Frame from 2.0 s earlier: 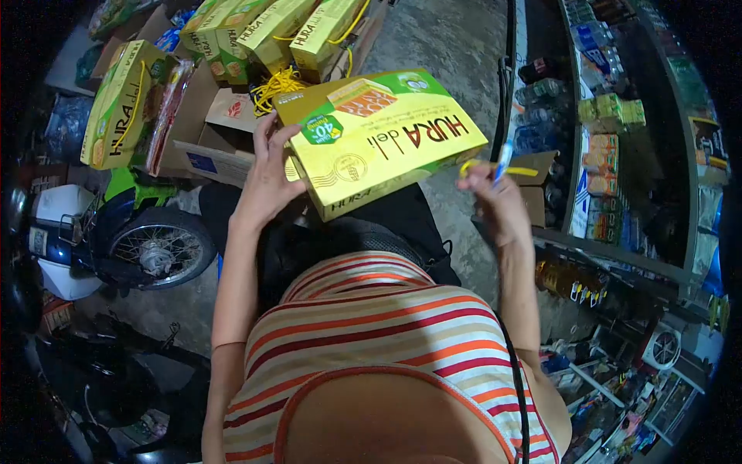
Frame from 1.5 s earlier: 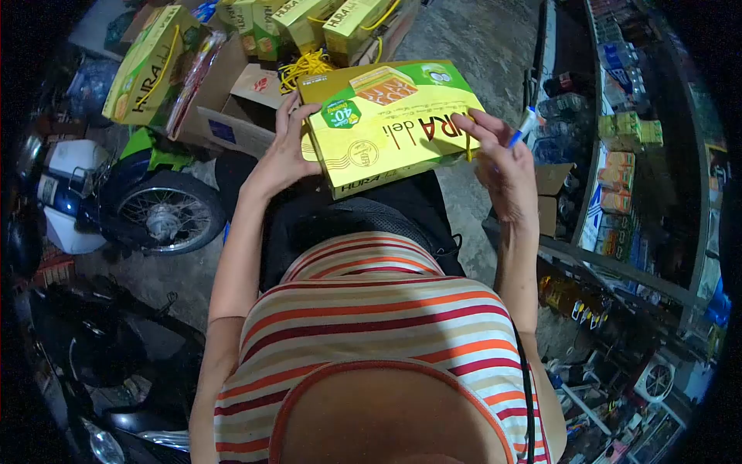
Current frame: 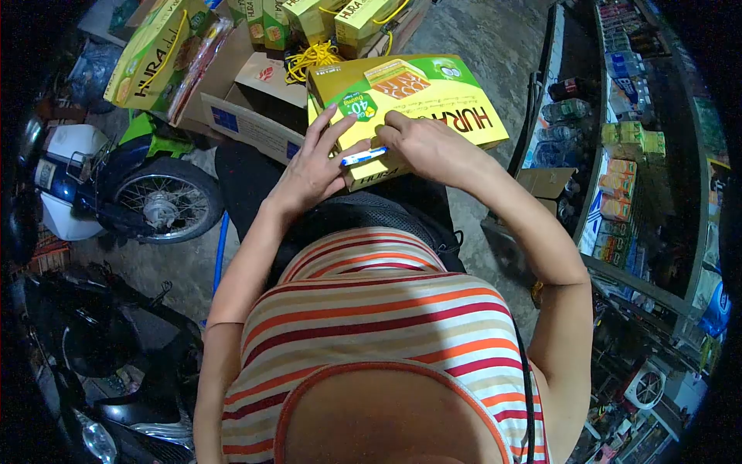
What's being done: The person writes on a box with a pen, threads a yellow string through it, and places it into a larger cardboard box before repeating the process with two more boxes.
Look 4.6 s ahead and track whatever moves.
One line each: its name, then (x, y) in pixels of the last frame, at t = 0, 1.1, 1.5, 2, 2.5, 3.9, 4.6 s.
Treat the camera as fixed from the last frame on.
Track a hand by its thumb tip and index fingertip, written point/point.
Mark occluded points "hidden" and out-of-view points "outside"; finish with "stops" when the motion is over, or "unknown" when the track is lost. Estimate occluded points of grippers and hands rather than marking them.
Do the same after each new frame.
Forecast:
blue and white pen: (365, 155) (410, 107) (394, 115) (389, 119) (388, 115) stops
left hand: (343, 178)/(370, 144) (363, 148)/(335, 130) (369, 147)/(327, 124) (370, 145)/(328, 119) stops
right hand: (395, 149)/(390, 139) (392, 133)/(386, 132) (392, 137)/(397, 131) (396, 139)/(401, 131) (394, 143)/(399, 126) (388, 138)/(393, 139) (383, 138)/(389, 137)

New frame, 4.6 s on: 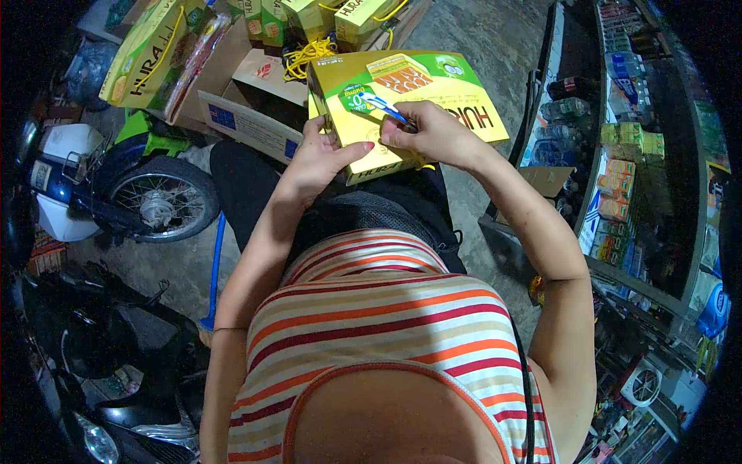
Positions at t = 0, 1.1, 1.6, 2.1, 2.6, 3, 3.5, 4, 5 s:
blue and white pen: (388, 110) (414, 99) (413, 103) (414, 111) (420, 112) (418, 112) (415, 111) (414, 107) (513, 189)
yellow string: (420, 161) (408, 154) (407, 155) (405, 160) (403, 161) (402, 161) (400, 161) (398, 161) (410, 164)
right hand: (384, 137)/(390, 136) (399, 101)/(399, 111) (393, 114)/(395, 120) (390, 129)/(394, 125) (396, 124)/(399, 123) (392, 126)/(397, 124) (389, 125)/(393, 122) (390, 118)/(394, 118) (497, 145)/(485, 144)

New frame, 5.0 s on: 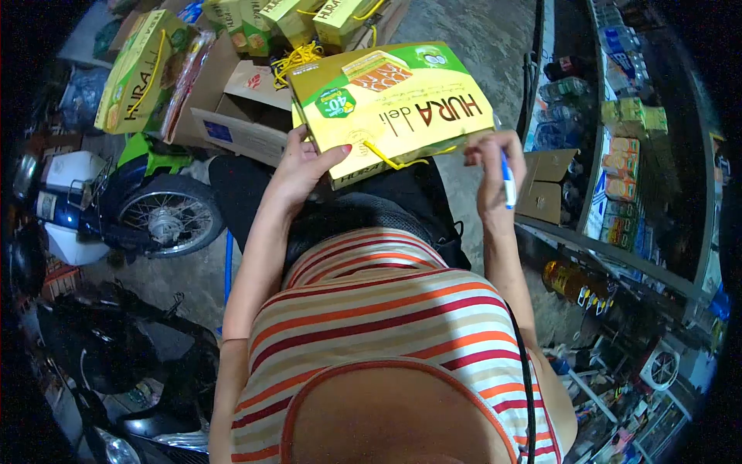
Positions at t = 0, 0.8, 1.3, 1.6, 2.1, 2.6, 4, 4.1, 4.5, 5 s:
yellow Hura Deli box: (390, 108) (399, 106) (395, 106) (391, 101) (408, 96) (411, 94) stops
blue and white pen: (508, 181) (418, 174) (579, 186) (506, 124) (499, 132) (494, 126) (492, 124) (493, 123) (489, 124) (496, 125)
yellow string: (400, 165) (377, 162) (451, 141) (410, 125) (462, 114) (453, 111) stops
left hand: (346, 149)/(312, 128) (322, 122)/(307, 111) (323, 122)/(302, 108) (321, 118)/(295, 92) (463, 113)/(458, 106) (447, 114)/(446, 108) (450, 114)/(449, 111) (451, 117)/(454, 112) (451, 130)/(453, 122) (450, 113)/(448, 107)
right hand: (488, 136)/(476, 136) (431, 175)/(430, 165) (548, 173)/(548, 171) (480, 120)/(483, 115) (472, 124)/(475, 115) (473, 121)/(478, 107) (473, 121)/(478, 107) (473, 121)/(479, 106) (468, 122)/(474, 109) (470, 120)/(473, 110)

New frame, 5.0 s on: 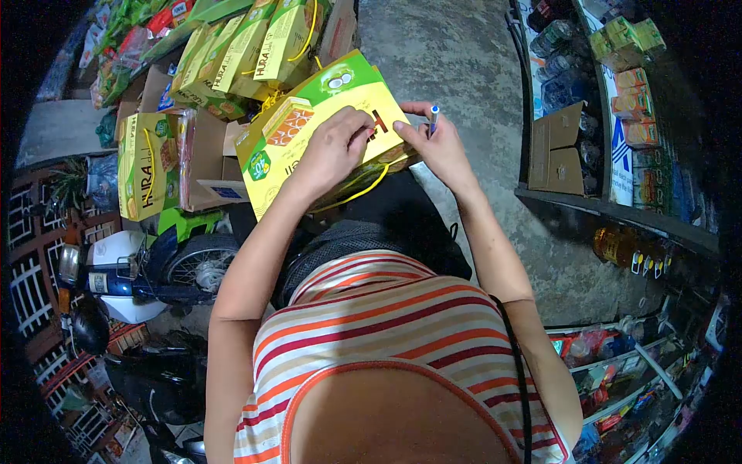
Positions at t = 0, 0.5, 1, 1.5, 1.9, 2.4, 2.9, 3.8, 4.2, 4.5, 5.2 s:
yellow Hura Deli box: (325, 130) (324, 131) (323, 134) (322, 137) (318, 137) stops
blue and white pen: (434, 119) (432, 119) (433, 120) (455, 121) (434, 143) (374, 81) (357, 89) (357, 93) (360, 91) (359, 91) (373, 81)
yellow string: (371, 129) (362, 130) (365, 130) (368, 130) (364, 131) (361, 133) (360, 134) (358, 138) (359, 138) (359, 137) (287, 202)
right hand: (398, 128)/(404, 114) (397, 126)/(402, 111) (399, 127)/(407, 113) (452, 97)/(423, 111) (404, 138)/(406, 131) (362, 93)/(378, 101) (350, 110)/(374, 114) (352, 113)/(375, 120) (354, 111)/(376, 119) (354, 111)/(377, 119) (362, 96)/(371, 104)

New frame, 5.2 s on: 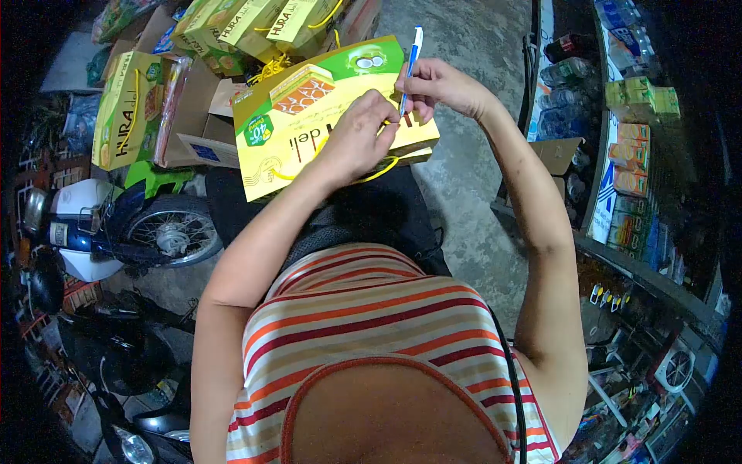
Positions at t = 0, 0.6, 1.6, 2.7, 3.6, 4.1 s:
yellow string: (286, 176) (382, 122) stops
right hand: (396, 83)/(400, 94) (396, 96)/(403, 105) (393, 93)/(401, 106) stops

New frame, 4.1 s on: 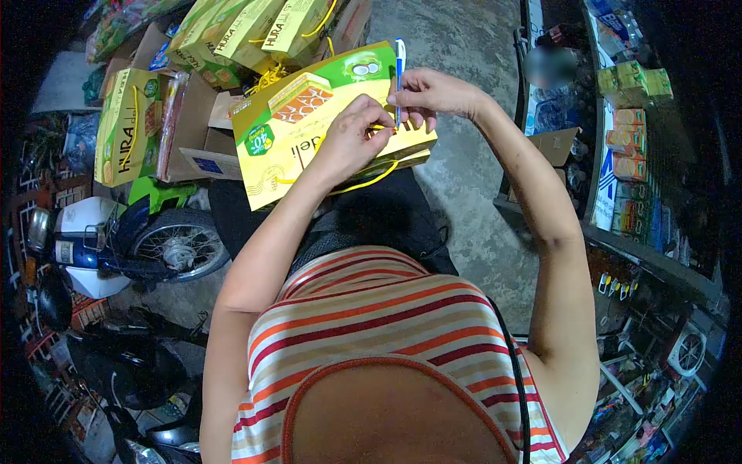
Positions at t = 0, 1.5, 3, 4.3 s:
yellow Hura Deli box: (330, 123) (332, 123) (202, 74) (140, 58)
blue and white pen: (399, 82) (451, 104) (444, 145) (449, 145)
yellow string: (378, 128) (284, 184) (222, 86) hidden
left hand: (388, 132)/(387, 126) (391, 134)/(391, 127) (154, 165)/(130, 150) (271, 158)/(278, 151)
right hand: (387, 100)/(398, 109) (430, 95)/(415, 96) (419, 130)/(431, 126) (426, 128)/(430, 127)

